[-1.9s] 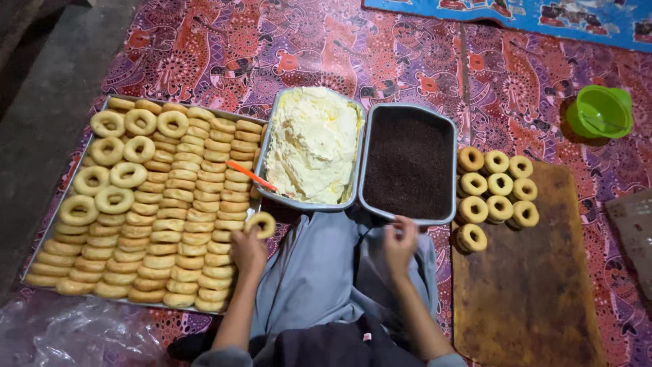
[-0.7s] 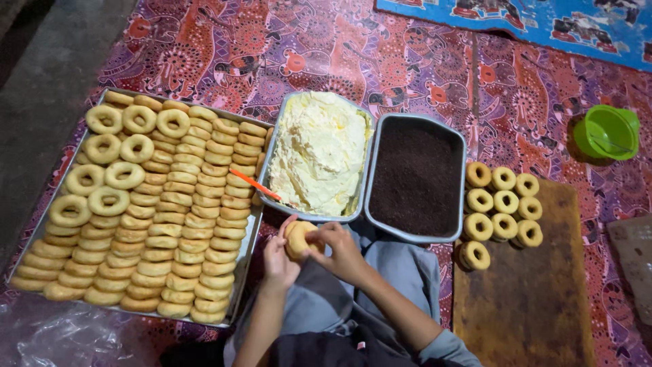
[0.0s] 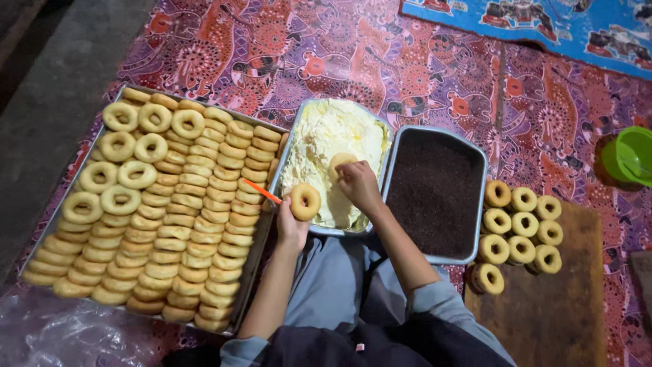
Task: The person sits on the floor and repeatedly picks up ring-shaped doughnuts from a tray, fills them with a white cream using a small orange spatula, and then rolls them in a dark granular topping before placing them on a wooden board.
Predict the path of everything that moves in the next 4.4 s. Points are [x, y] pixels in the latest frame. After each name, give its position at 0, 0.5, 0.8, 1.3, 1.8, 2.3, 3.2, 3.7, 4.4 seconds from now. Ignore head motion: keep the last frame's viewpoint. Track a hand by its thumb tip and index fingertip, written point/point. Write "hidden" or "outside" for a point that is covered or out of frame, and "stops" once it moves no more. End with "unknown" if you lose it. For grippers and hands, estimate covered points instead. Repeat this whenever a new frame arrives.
wooden board: [536, 291] [536, 291] [536, 291] [536, 291] [536, 291] [536, 291] [536, 291] [536, 291] [543, 319]
ring doughnut: [343, 166] [322, 190] [336, 205] [436, 224] [449, 206] [515, 222] [572, 210] [576, 229] [576, 229]
ring doughnut: [304, 202] [304, 208] [319, 213] [402, 215] [416, 210] [494, 216] hidden hidden hidden
left hand: [285, 198]/[297, 192] [288, 200]/[302, 190] [308, 202]/[322, 195] [401, 214]/[399, 213] [406, 205]/[418, 204] [422, 209]/[427, 200] [309, 236]/[310, 224] [276, 246]/[277, 235] [237, 253]/[237, 246]
right hand: [337, 188]/[334, 178] [331, 196]/[327, 184] [348, 218]/[345, 202] [431, 227]/[434, 222] [454, 221]/[460, 212] [528, 231]/[515, 224] [576, 207]/[570, 211] [560, 347]/[580, 361] outside

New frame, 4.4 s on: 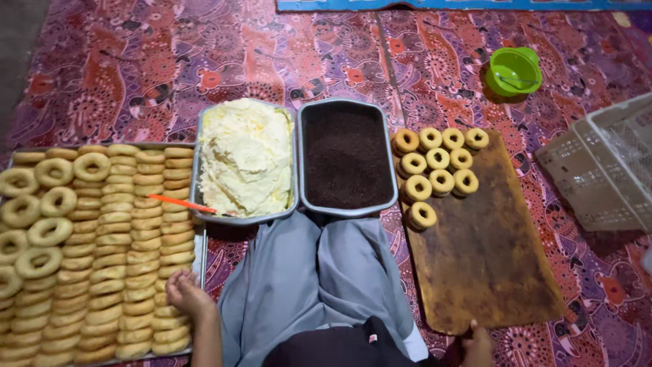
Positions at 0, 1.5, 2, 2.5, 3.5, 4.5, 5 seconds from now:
metal tray of doughnuts: [94, 253] [88, 259] [101, 259] [89, 268] [83, 267] stops
wooden board: [477, 232] [460, 227] stops
ring doughnut: hidden hidden hidden hidden hidden [122, 275] [273, 239]
left hand: [180, 274]/[178, 267] [190, 179]/[211, 187] [172, 221]/[174, 216] [135, 218]/[135, 213] [139, 288]/[111, 293] [127, 275]/[83, 293] [235, 259]/[231, 250]
right hand: [474, 308]/[468, 311] [435, 244]/[441, 241] [217, 252]/[216, 232] [197, 252]/[195, 234] [285, 256]/[283, 244] [307, 245]/[306, 234] [272, 233]/[268, 221]

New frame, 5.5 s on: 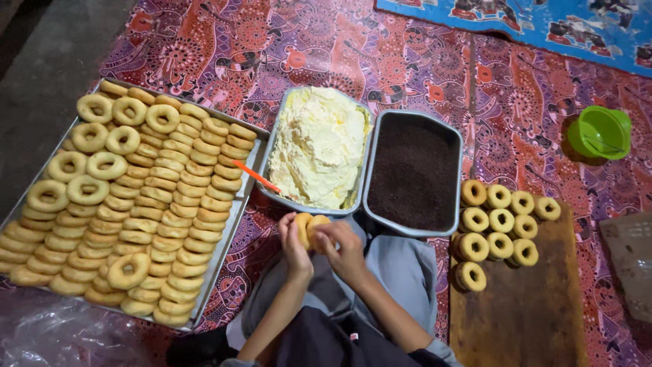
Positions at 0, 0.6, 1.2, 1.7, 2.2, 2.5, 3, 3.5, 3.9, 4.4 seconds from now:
ring doughnut: [319, 233] [326, 141] [314, 173] [306, 185] [350, 180] [413, 195] [421, 188] [478, 231] [498, 275] [489, 270]
ring doughnut: [303, 230] [293, 184] [298, 188] [293, 200] [326, 197] [382, 198] [391, 189] [466, 233] hidden hidden
left hand: [291, 222]/[294, 213] [271, 181]/[284, 174] [280, 180]/[296, 172] [278, 190]/[297, 182] [308, 187]/[326, 182] [376, 191]/[381, 190] [378, 184]/[390, 186] [402, 193]/[400, 180] [235, 255]/[223, 254] [248, 227]/[248, 226]
right hand: [318, 233]/[321, 224] [321, 163]/[319, 151] [316, 185]/[313, 173] [316, 194]/[316, 183] [348, 202]/[348, 188] [405, 202]/[409, 194] [426, 196]/[431, 186] [485, 234]/[481, 230] [505, 268]/[502, 271] [525, 283]/[530, 296]

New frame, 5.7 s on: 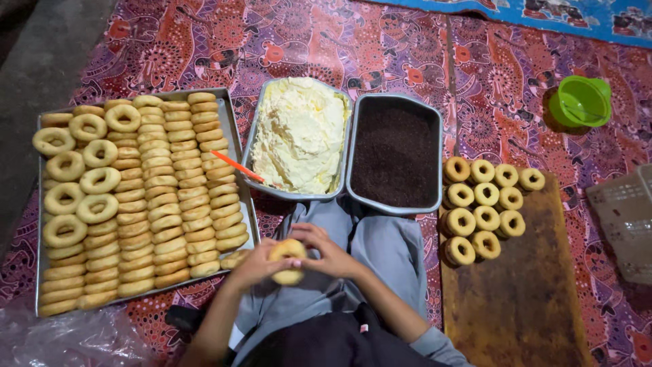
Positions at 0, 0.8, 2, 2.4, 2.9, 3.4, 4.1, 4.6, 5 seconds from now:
ring doughnut: [288, 252] [285, 145] [396, 164] [417, 169] [426, 173] [516, 252] stops
ring doughnut: [287, 273] [283, 181] [360, 182] [380, 167] [411, 178] hidden hidden hidden hidden
ring doughnut: hidden hidden hidden hidden hidden hidden hidden [250, 245] [309, 252]
left hand: [289, 259]/[283, 252] [268, 178]/[281, 169] [351, 174]/[360, 171] [375, 166]/[379, 166] [389, 172]/[392, 169] [260, 252]/[252, 243] [240, 264]/[244, 239] [251, 251]/[242, 239] [295, 249]/[301, 241]
right hand: [306, 253]/[301, 233] [301, 165]/[296, 154] [390, 188]/[390, 176] [423, 180]/[418, 169] [435, 179]/[429, 174] [520, 247]/[518, 250] [461, 251]/[456, 247] [442, 248]/[447, 246] [326, 252]/[323, 226]

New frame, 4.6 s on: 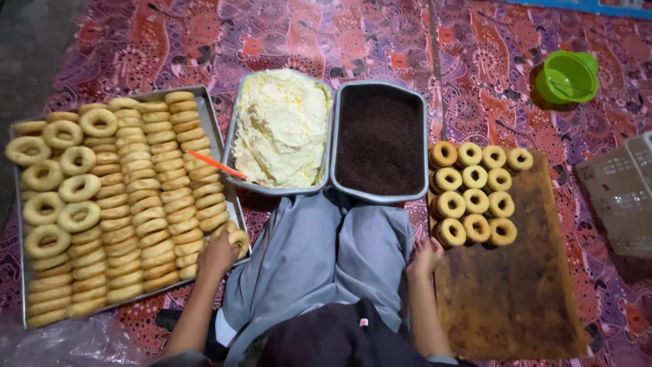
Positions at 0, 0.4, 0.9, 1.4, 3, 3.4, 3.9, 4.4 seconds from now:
ring doughnut: [235, 241] [289, 244] [289, 136] [254, 163] [379, 142] [475, 178] [552, 164] [543, 145]
ring doughnut: hidden [283, 263] [272, 203] [261, 188] [358, 164] [458, 189] [537, 171] hidden
left hand: [237, 246]/[227, 235] [278, 242]/[284, 233] [252, 192]/[269, 192] [247, 174]/[264, 167] [350, 159]/[363, 156] [356, 167]/[350, 150] unknown
right hand: [429, 232]/[435, 229] [310, 243]/[306, 217] [290, 162]/[291, 147] [274, 169]/[272, 156] [388, 162]/[397, 150] [478, 185]/[473, 183] [558, 165]/[551, 163] [547, 148]/[555, 149]

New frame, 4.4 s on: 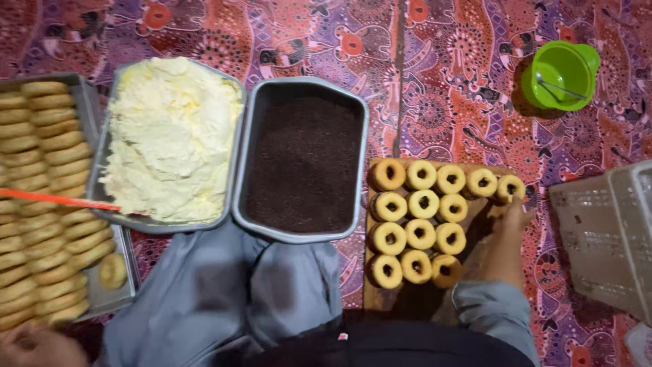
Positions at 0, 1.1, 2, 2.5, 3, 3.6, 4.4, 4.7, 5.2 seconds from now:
ring doughnut: [510, 189] [497, 210] stops
ring doughnut: [112, 270] [147, 281] [144, 257] [196, 258] [210, 206] [125, 194] [147, 207] [177, 195] [307, 196]
ring doughnut: hidden hidden hidden hidden [189, 235] [183, 221] [175, 201] [201, 212] [266, 206]
left hand: [32, 327]/[24, 324] [139, 261]/[160, 260] [131, 245]/[151, 245] [188, 235]/[214, 232] [166, 232]/[187, 224] [149, 185]/[172, 175] [152, 192]/[179, 181] [180, 200]/[205, 192] [254, 199]/[269, 195]
right hand: [518, 189]/[527, 189] [205, 265]/[205, 244] [206, 359]/[191, 340] [201, 243]/[206, 236] [213, 233]/[207, 216] [159, 189]/[157, 178] [176, 218]/[159, 205] [191, 222]/[180, 208] [297, 209]/[298, 197]

